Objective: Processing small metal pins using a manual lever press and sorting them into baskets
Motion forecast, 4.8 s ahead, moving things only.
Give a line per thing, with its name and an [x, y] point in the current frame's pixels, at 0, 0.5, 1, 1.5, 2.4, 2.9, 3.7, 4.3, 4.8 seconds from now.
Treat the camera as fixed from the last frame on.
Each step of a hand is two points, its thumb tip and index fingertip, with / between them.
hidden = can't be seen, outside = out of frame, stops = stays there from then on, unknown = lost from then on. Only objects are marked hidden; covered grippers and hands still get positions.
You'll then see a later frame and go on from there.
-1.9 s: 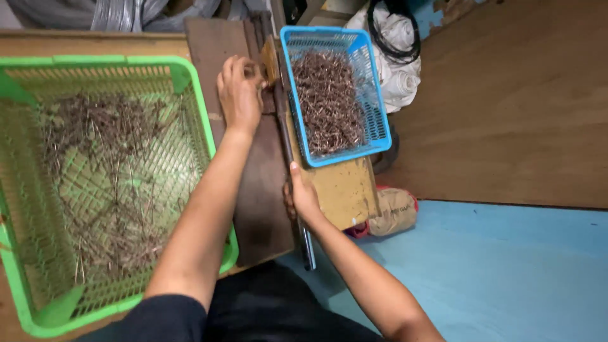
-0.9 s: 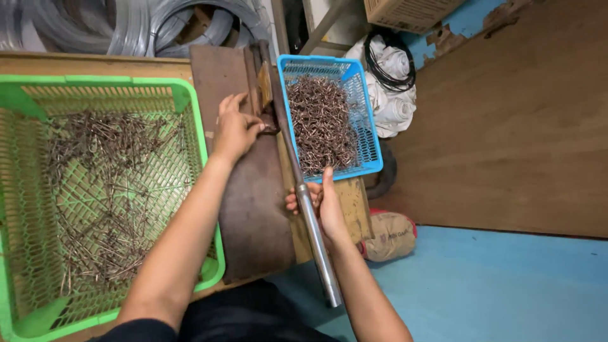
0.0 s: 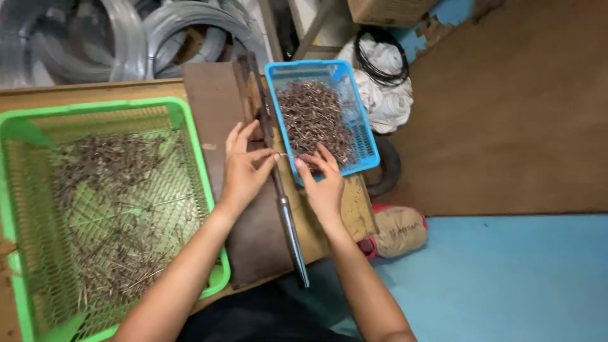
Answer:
small copper-colored pin: hidden hidden hidden hidden [154, 220] [184, 212] [210, 168] [233, 111] [243, 114]
left hand: [277, 158]/[275, 152] [319, 106]/[334, 95] [207, 176]/[210, 173] [127, 244]/[109, 227] [110, 228]/[98, 212] [169, 223]/[172, 211] [190, 173]/[191, 169] [224, 114]/[222, 111] [241, 111]/[220, 87]
right hand: [297, 163]/[301, 157] [352, 109]/[353, 110] [268, 158]/[266, 155] [143, 253]/[121, 230] [163, 221]/[161, 216] [193, 201]/[201, 210] [278, 185]/[284, 177] [295, 182]/[287, 190] [295, 184]/[286, 186]

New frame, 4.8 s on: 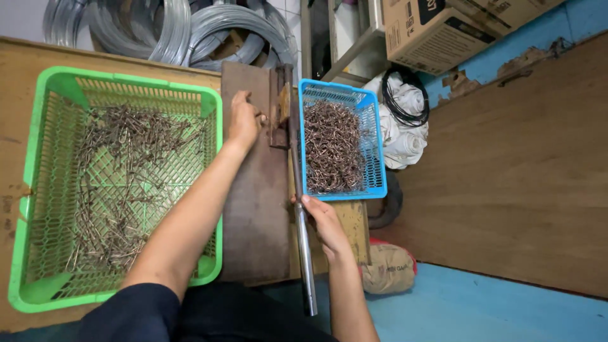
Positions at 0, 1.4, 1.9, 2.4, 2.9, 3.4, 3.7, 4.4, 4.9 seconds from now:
metal press lever: [299, 196] [289, 194] [286, 194] [286, 192] [286, 186] [284, 184] [286, 180] [287, 187] [302, 197]
small copper-colored pin: [267, 120] [285, 121] [284, 122] [281, 120] [283, 119] [280, 121] [282, 123] [280, 120] [281, 127]
left hand: [266, 116]/[253, 90] [279, 121]/[276, 117] [277, 118]/[272, 108] [276, 114]/[270, 104] [280, 116]/[273, 103] [277, 116]/[273, 104] [276, 121]/[276, 123] [277, 120]/[276, 116] [276, 128]/[275, 123]
right hand: [304, 197]/[294, 198] [290, 199]/[283, 203] [289, 198]/[282, 200] [293, 185]/[278, 215] [289, 185]/[279, 218] [287, 188]/[275, 215] [289, 186]/[276, 217] [290, 191]/[279, 206] [324, 184]/[295, 196]

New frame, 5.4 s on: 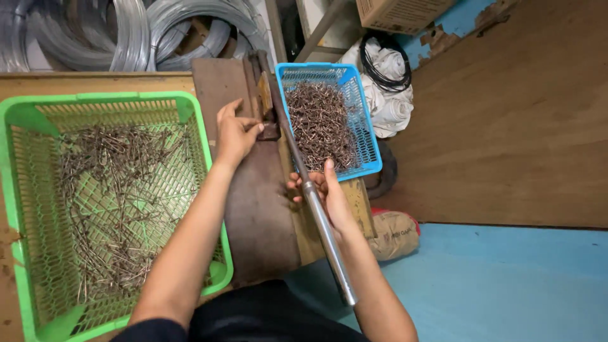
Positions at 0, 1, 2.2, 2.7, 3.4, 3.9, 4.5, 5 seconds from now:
metal press lever: [307, 184] [281, 189] stops
small copper-colored pin: [268, 124] [254, 147] hidden hidden hidden hidden hidden hidden
small copper-colored pin: hidden hidden hidden hidden hidden [141, 219] [154, 219] [157, 216]
left hand: [262, 126]/[260, 122] [244, 155]/[240, 149] [242, 120]/[252, 115] [139, 225]/[136, 211] [129, 236]/[119, 219] [126, 228]/[112, 213] [139, 211]/[139, 204] [147, 211]/[143, 201]
right hand: [330, 163]/[298, 181] [294, 177]/[297, 173] [322, 134]/[322, 134] [161, 236]/[152, 221] [154, 238]/[154, 230] [155, 219]/[154, 215] [163, 225]/[161, 222] [165, 222]/[167, 221]

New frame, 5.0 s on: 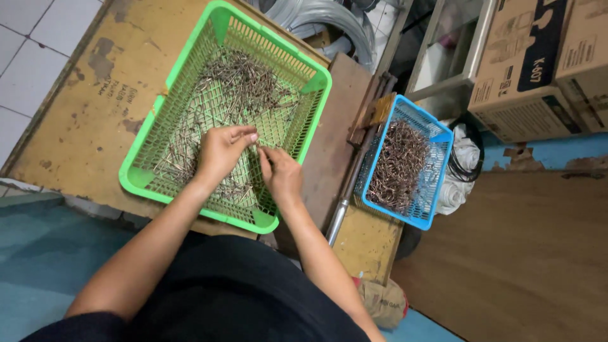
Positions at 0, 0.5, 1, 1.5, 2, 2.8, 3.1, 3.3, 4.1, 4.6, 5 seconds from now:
metal press lever: [349, 185] [349, 185] [349, 185] [349, 185] [349, 185] [349, 185] [348, 190] [349, 191] [366, 199] [364, 198] [352, 195]
small copper-colored pin: [257, 143] [251, 141] [250, 139] [276, 147] [301, 152] [348, 140] [361, 119] [363, 114] [356, 120] [367, 123] [372, 125]
left hand: [255, 135]/[256, 126] [246, 129]/[241, 115] [235, 124]/[231, 114] [264, 144]/[265, 134] [292, 150]/[296, 144] [334, 137]/[337, 133] [349, 116]/[350, 113] [351, 112]/[352, 110] [342, 114]/[348, 109] [364, 121]/[366, 116] [364, 122]/[366, 121]
right hand: [259, 152]/[260, 152] [254, 154]/[263, 137] [262, 152]/[269, 137] [296, 142]/[295, 134] [313, 151]/[311, 144] [361, 167]/[365, 162] [346, 198]/[342, 196] [353, 196]/[344, 195] [376, 195]/[364, 195] [373, 193]/[362, 193] [355, 195]/[348, 196]

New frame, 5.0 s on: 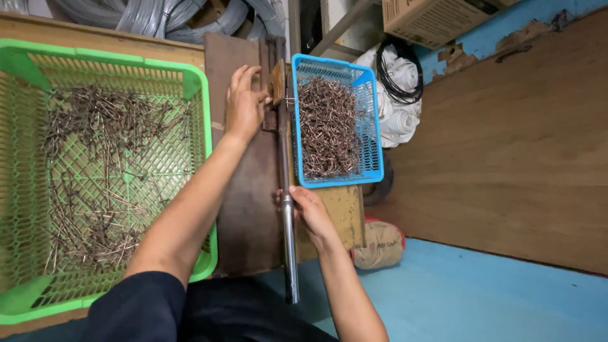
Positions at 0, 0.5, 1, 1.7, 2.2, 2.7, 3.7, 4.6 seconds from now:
metal press lever: [286, 188] [290, 190] [281, 189] [283, 184] [280, 176] [280, 173] [279, 173] [315, 182]
left hand: [269, 101]/[271, 99] [263, 102]/[264, 95] [271, 99]/[263, 72] [269, 103]/[271, 100] [267, 102]/[265, 99] stops
right hand: [289, 187]/[283, 190] [292, 190]/[282, 191] [291, 190]/[265, 206] [286, 184]/[277, 217] [285, 185]/[275, 216] [280, 182]/[268, 217] [286, 189]/[274, 200] [342, 166]/[310, 168]

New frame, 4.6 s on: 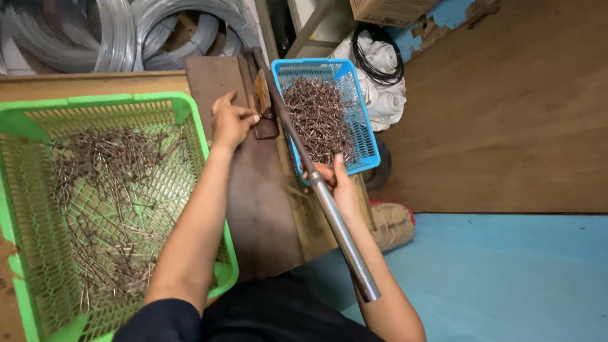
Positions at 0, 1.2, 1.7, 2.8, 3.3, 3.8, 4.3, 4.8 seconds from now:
metal press lever: [314, 178] [284, 187] [278, 193] stops
small copper-colored pin: [266, 117] [245, 128] [281, 149] hidden hidden hidden hidden hidden
left hand: [257, 117]/[254, 111] [238, 139]/[238, 134] [271, 154]/[272, 148] [182, 189]/[183, 186] [130, 234]/[115, 220] [129, 217]/[117, 202] [142, 218]/[120, 199] [133, 230]/[113, 213]
right hand: [338, 158]/[308, 165] [281, 191]/[285, 192] [288, 150]/[295, 146] [253, 154]/[250, 149] [141, 222]/[122, 204] [135, 215]/[122, 203] [160, 187]/[166, 170] [154, 206]/[151, 193]

